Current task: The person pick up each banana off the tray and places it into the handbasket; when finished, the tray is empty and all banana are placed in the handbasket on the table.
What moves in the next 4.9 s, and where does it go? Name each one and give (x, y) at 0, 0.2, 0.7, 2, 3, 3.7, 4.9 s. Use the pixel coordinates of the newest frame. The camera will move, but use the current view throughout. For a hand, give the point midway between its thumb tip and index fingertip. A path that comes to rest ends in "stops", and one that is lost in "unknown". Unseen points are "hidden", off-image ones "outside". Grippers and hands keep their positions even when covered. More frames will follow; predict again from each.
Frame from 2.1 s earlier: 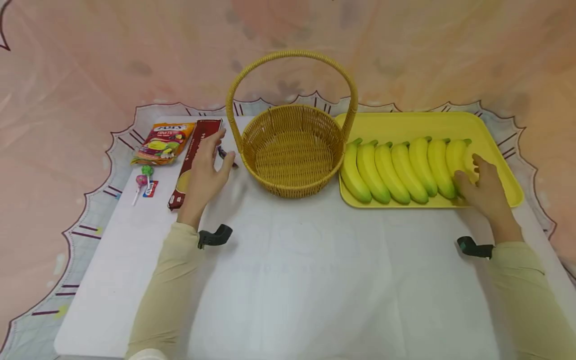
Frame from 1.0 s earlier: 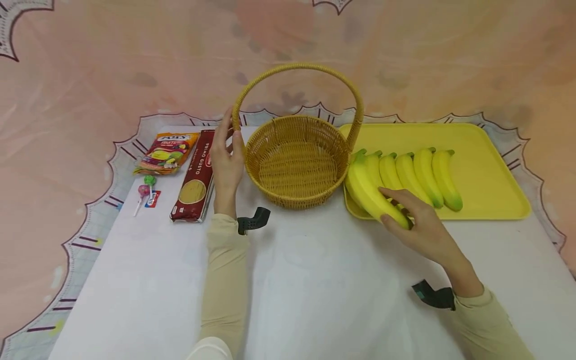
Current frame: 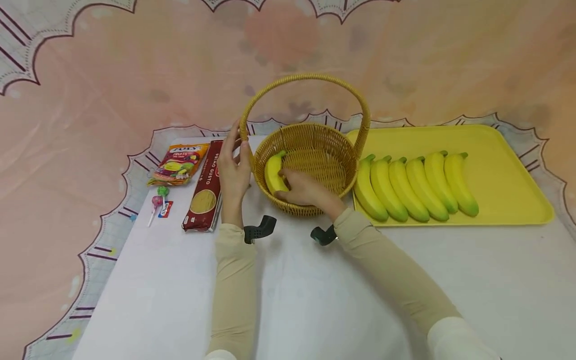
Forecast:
yellow banana: (459, 185) (459, 185) (459, 185) (421, 186) (303, 167) (293, 178) (293, 178)
right hand: (272, 182) (282, 175) (386, 160) (420, 188) (297, 167) (299, 165) (437, 176)

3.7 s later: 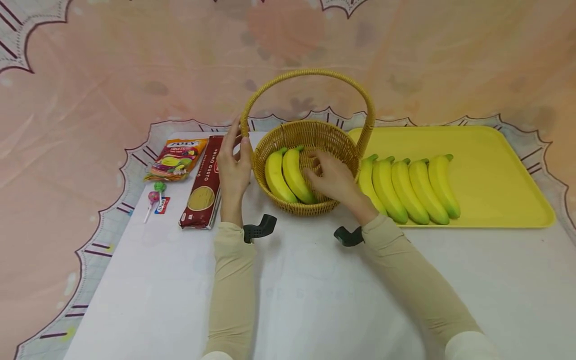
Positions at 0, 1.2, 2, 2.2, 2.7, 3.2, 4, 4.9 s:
yellow banana: (442, 186) (444, 184) (354, 184) (333, 169) (311, 172) stops
yellow banana: (425, 191) (425, 191) (425, 191) (425, 191) (425, 191) (425, 191) (424, 187) (317, 180)
right hand: (301, 163) (440, 177) (349, 181) (327, 163) (304, 163) (348, 159) (420, 181) (308, 173)

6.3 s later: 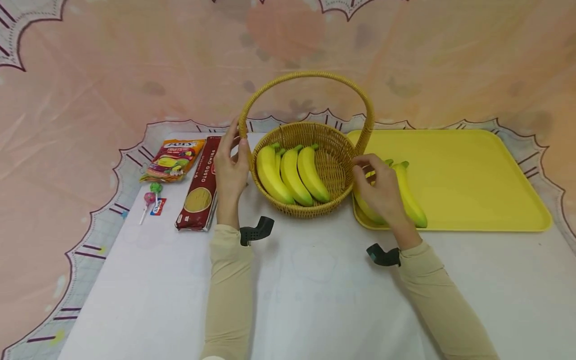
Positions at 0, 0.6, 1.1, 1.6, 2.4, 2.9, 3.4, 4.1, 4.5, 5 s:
yellow banana: (408, 196) (404, 190) (391, 204) (334, 188) (286, 170) stops
yellow banana: (388, 188) (388, 188) (388, 188) (388, 188) (388, 188) (388, 188) (385, 190) (389, 207) (351, 193) (309, 169)
right hand: (347, 166) (398, 188) (389, 206) (329, 185) (280, 163) (331, 164) (381, 189) (388, 209) (352, 197) (305, 164)

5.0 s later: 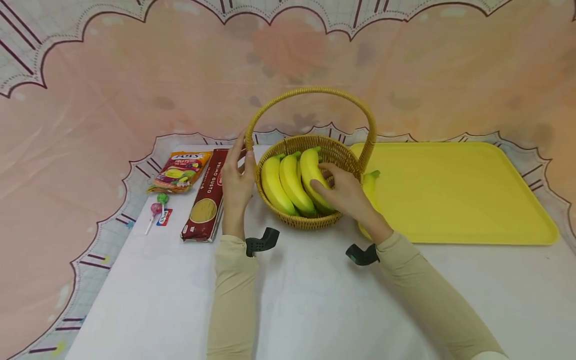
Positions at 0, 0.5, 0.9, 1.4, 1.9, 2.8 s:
yellow banana: (370, 190) (370, 190) (371, 195) (372, 200) (387, 213) (332, 172)
right hand: (308, 174) (305, 175) (346, 179) (367, 197) (382, 208) (326, 160)

